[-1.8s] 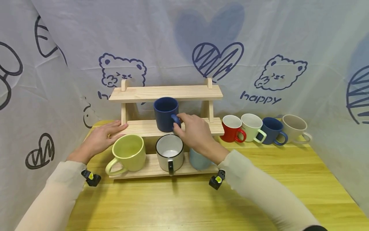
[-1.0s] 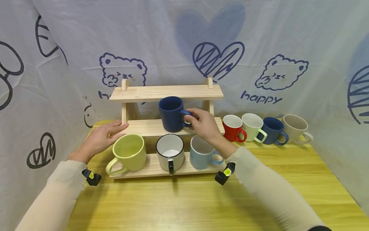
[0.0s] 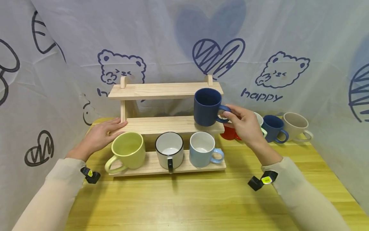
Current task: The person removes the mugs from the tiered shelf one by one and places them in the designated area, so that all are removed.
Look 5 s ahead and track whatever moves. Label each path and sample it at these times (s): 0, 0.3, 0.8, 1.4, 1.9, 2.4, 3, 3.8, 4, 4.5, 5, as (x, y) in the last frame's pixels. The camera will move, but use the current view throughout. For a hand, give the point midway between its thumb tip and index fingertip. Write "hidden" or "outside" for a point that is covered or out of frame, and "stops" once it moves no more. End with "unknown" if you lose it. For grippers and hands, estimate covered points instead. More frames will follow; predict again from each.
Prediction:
dark blue mug: (207, 107) (220, 111) (236, 117) (242, 130) (240, 139) (238, 146) stops
right hand: (219, 111) (231, 115) (249, 123) (254, 136) (250, 144) (247, 150) (247, 152) (248, 146) (242, 148) (228, 151) (217, 151)

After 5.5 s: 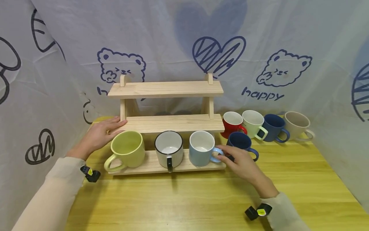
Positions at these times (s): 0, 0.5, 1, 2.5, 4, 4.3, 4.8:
light blue mug: (201, 148) (202, 148) (204, 150) (251, 139) (267, 142) (265, 144) (262, 146)
right hand: (214, 151) (213, 150) (216, 149) (264, 142) (275, 145) (271, 147) (268, 149)

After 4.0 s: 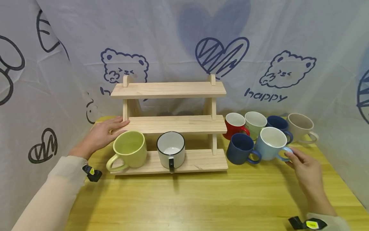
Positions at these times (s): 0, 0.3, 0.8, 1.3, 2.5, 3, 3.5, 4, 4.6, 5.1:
light blue mug: (270, 144) (268, 145) (266, 148) stops
right hand: (278, 147) (274, 149) (271, 151) (270, 152) (276, 150) (262, 152) (239, 156) (214, 163) (190, 164) (175, 163)

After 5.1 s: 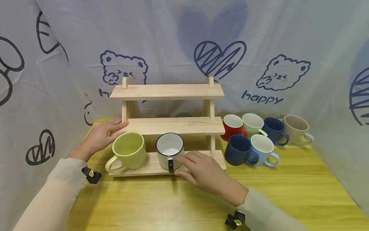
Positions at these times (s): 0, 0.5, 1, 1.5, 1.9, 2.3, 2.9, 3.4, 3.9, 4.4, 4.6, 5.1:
white mug with black rim and handle: (170, 151) (170, 151) (172, 152) (175, 152) (177, 152) (179, 153) (189, 157) (204, 156) (223, 150) (248, 143) (258, 138) (278, 134)
right hand: (174, 164) (167, 164) (171, 162) (182, 160) (187, 158) (192, 155) (205, 153) (220, 151) (240, 146) (265, 142) (276, 139) (295, 136)

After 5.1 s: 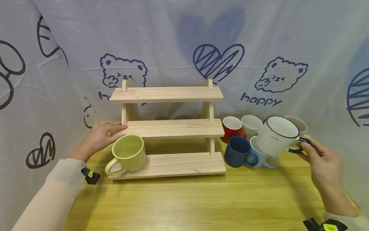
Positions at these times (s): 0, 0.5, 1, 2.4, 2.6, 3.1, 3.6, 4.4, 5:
white mug with black rim and handle: (277, 136) (290, 136) (292, 141) (283, 151) stops
right hand: (294, 137) (306, 140) (307, 143) (293, 153) (292, 153) (293, 155) (300, 152) (264, 152) (231, 159)

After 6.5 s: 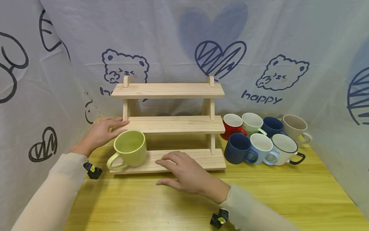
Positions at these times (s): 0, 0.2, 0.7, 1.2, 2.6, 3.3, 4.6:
yellow-green mug: (131, 148) (131, 148) (131, 148) (131, 148) (130, 144) (136, 149) (143, 152)
right hand: (157, 170) (147, 170) (128, 172) (117, 165) (121, 170) (136, 168) (162, 154)

